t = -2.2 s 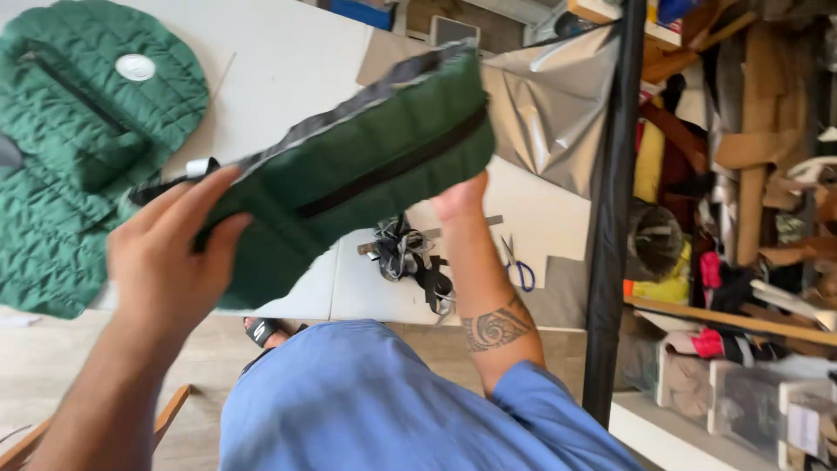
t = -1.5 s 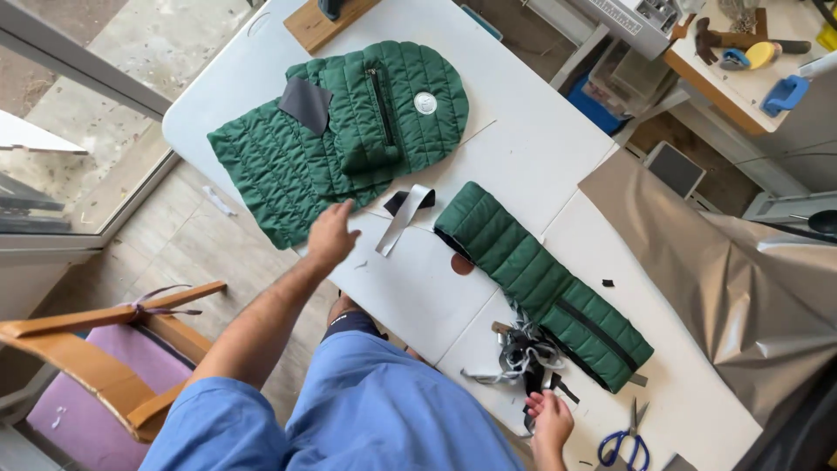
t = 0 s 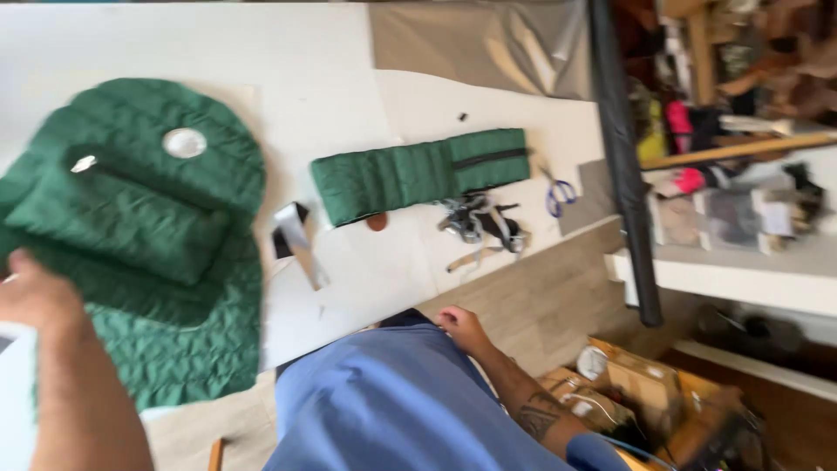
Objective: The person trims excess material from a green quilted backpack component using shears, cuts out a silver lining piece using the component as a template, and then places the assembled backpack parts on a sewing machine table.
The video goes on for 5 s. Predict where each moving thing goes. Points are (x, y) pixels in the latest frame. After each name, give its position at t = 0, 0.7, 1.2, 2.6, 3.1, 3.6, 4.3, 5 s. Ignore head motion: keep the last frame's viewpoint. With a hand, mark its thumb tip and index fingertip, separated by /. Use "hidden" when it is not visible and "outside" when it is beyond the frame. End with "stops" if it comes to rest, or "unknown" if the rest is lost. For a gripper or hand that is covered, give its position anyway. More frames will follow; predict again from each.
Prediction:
green quilted zipper gusset strip: (418, 174) (418, 174) (418, 174) (446, 148) (103, 256) (238, 324) stops
green quilted backpack panel with pocket and logo: hidden (371, 272) (441, 268) hidden (461, 165) (195, 252) (238, 259) (238, 259)
bunch of black and grey fabric trimmings: (481, 225) (481, 225) (481, 225) (481, 225) (481, 225) (481, 225) (492, 231) (497, 258)
right hand: (437, 316)/(438, 312) (373, 257)/(359, 260) (536, 268)/(541, 260) unknown

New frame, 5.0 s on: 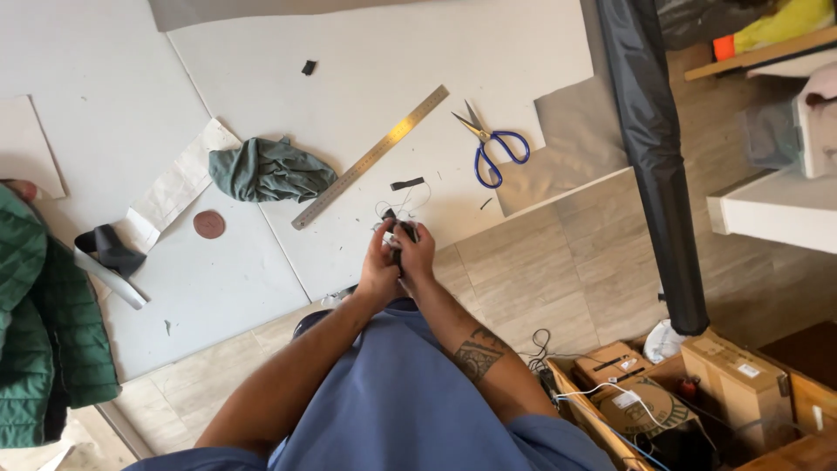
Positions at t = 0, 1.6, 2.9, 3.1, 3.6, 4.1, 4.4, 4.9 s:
bunch of black and grey fabric trimmings: (398, 239) outside outside outside outside outside hidden hidden
roll of black and silver lining fabric: (647, 118) (647, 118) (647, 118) (647, 118) (647, 118) (647, 118) (647, 118) (671, 45)
left hand: (400, 270)/(394, 230) (735, 419)/(743, 439) outside outside outside (794, 209)/(755, 217) (775, 230)/(739, 239) (701, 269)/(654, 264)
right hand: (394, 223)/(398, 222) (731, 462)/(739, 447) outside outside outside outside outside (762, 123)/(754, 107)

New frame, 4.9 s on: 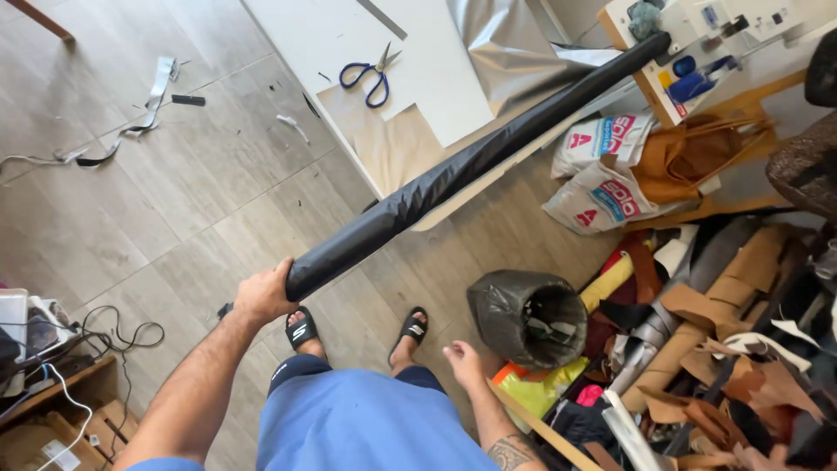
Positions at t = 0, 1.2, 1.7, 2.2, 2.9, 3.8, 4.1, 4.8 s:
roll of black and silver lining fabric: (471, 164) (413, 197) (382, 225) (394, 201) (438, 70) outside outside outside
blue-handled shears: (371, 76) (371, 76) (371, 76) (371, 76) (371, 76) (363, 83) (353, 94) (351, 96)
metal ruler: (382, 18) (382, 18) (382, 18) (382, 18) (382, 18) (382, 18) (382, 18) outside
left hand: (299, 306)/(292, 257) (224, 381)/(222, 339) (194, 390)/(204, 332) (149, 316)/(170, 291) (158, 133)/(179, 120) outside outside outside
right hand: (447, 343)/(456, 337) (322, 380)/(328, 375) (244, 339)/(254, 337) (256, 309)/(307, 321) (292, 237)/(326, 246) (352, 78)/(382, 75) (342, 86)/(372, 91) outside

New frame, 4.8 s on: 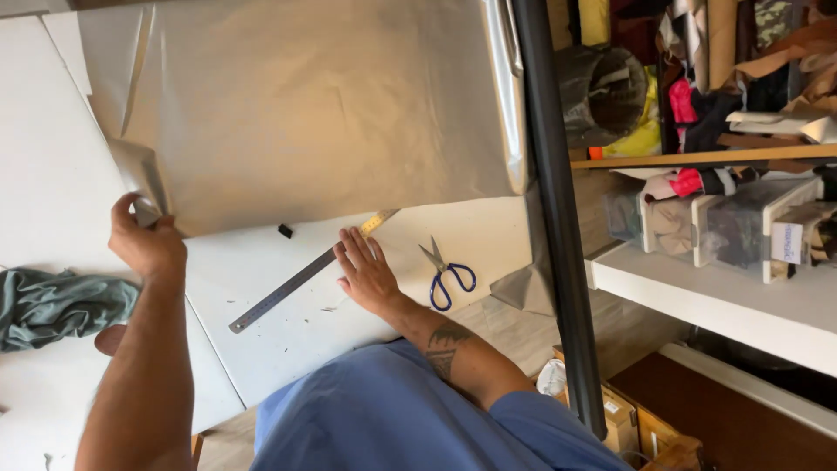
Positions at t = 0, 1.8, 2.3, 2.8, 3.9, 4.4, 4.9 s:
green quilted backpack panel with pocket and logo: hidden outside outside (273, 292) (216, 150) (225, 150) (226, 163)
roll of black and silver lining fabric: (552, 170) (530, 161) stops
metal ruler: (314, 271) (328, 300) stops
left hand: (177, 223)/(139, 198) outside outside (347, 339)/(337, 324) (211, 257)/(183, 237) (204, 255)/(184, 239) (228, 313)/(213, 291)
right hand: (341, 281)/(335, 249) (357, 327)/(346, 297) (278, 312)/(256, 277) (312, 201)/(303, 173) (351, 164)/(355, 146) (349, 186)/(353, 174) (431, 300)/(441, 279)

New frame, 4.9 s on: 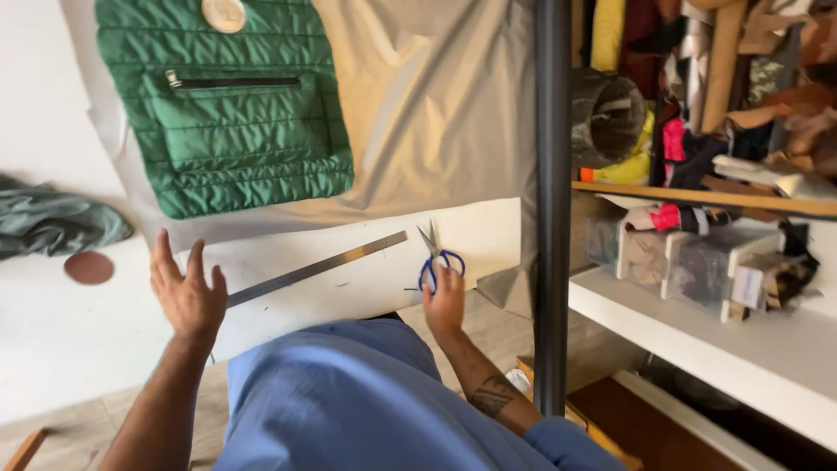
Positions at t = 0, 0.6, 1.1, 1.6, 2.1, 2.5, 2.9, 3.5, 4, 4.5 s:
blue-handled shears: (438, 262) (437, 265) (417, 286) (381, 270) (373, 252) (375, 249) (375, 243) (375, 212) (372, 128) outside
left hand: (213, 265)/(202, 239) (333, 229)/(325, 230) (329, 223)/(327, 215) (310, 225)/(322, 186) (309, 226)/(321, 187) (309, 227)/(321, 186) stops
right hand: (422, 286)/(434, 266) (435, 284)/(457, 255) (404, 286)/(410, 271) (369, 264)/(367, 281) (360, 246)/(365, 271) (359, 242)/(365, 262) (361, 238)/(366, 258) (362, 205)/(367, 226) (357, 115)/(367, 138) outside/(355, 8)

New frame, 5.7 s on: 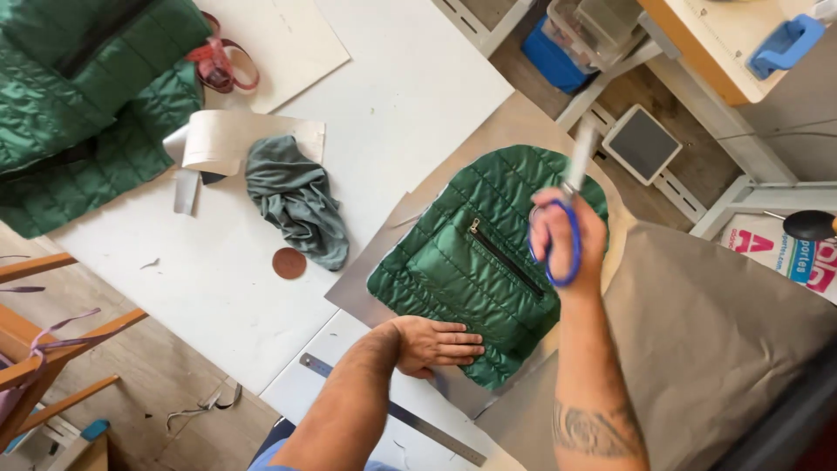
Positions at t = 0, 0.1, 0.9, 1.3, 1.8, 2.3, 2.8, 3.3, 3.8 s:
green quilted backpack panel with pocket and logo: (487, 259) (487, 259) (487, 259) (472, 236) (620, 322) (561, 331) (537, 300) stops
blue-handled shears: (562, 220) (588, 274) outside outside outside outside outside outside outside
left hand: (432, 376)/(471, 358) (434, 375)/(473, 357) (441, 350)/(465, 337) (447, 335)/(446, 322) (641, 453)/(627, 449) (547, 434)/(543, 438) (483, 419)/(513, 414) (462, 402)/(501, 393) (462, 401)/(502, 394)
right hand: (553, 219)/(531, 214) (591, 264)/(565, 258) outside outside outside outside outside outside outside

